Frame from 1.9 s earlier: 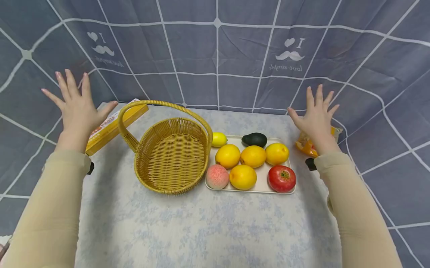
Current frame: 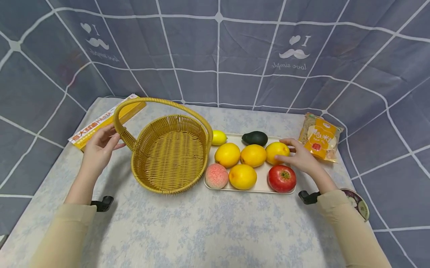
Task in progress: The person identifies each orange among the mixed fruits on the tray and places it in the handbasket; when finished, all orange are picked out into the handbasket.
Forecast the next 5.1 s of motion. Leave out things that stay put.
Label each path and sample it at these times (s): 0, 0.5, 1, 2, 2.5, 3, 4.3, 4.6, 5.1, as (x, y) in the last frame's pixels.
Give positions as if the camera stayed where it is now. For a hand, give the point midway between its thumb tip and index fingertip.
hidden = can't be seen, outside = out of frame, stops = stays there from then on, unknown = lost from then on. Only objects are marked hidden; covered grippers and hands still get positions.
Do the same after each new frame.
orange: (277, 153) (278, 153) (282, 149) (174, 141) (159, 126) (164, 136) (167, 130) stops
right hand: (276, 149) (275, 148) (283, 145) (175, 136) (157, 119) (160, 128) (157, 134) (191, 145) (243, 157)

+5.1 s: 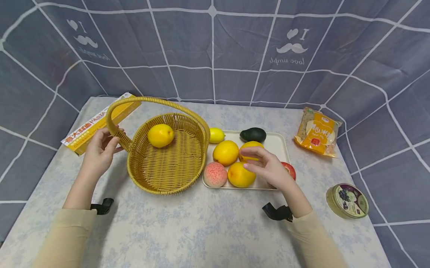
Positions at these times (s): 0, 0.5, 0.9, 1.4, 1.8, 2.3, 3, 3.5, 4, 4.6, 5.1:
orange: (241, 175) (241, 175) (242, 175) (241, 174) (241, 173) (230, 166) (150, 140) (144, 148) (151, 157) (153, 162) (153, 162)
right hand: (240, 159) (244, 171) (241, 176) (239, 176) (239, 175) (230, 166) (148, 137) (140, 144) (145, 152) (144, 144) (179, 159)

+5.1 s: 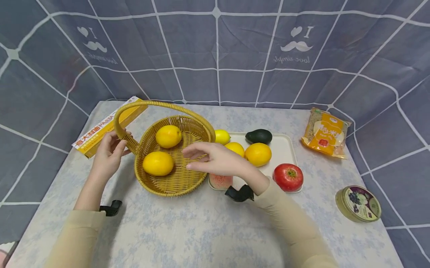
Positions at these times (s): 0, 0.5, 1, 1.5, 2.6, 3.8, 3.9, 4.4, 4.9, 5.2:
orange: (258, 154) (258, 154) (258, 154) (257, 155) (255, 157) (197, 171) (189, 168) (169, 136) (183, 141) (186, 144)
right hand: (183, 160) (239, 151) (258, 149) (255, 150) (254, 158) (195, 166) (186, 163) (166, 131) (180, 135) (185, 136)

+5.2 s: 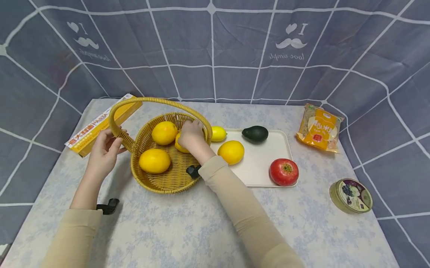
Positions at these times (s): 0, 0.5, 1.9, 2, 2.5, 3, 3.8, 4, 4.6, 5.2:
orange: (231, 153) (231, 153) (231, 153) (231, 153) (230, 152) (230, 153) (234, 152) (233, 152) (203, 163) (179, 165)
right hand: (181, 133) (180, 131) (230, 141) (231, 142) (229, 147) (227, 151) (230, 150) (230, 150) (203, 161) (176, 164)

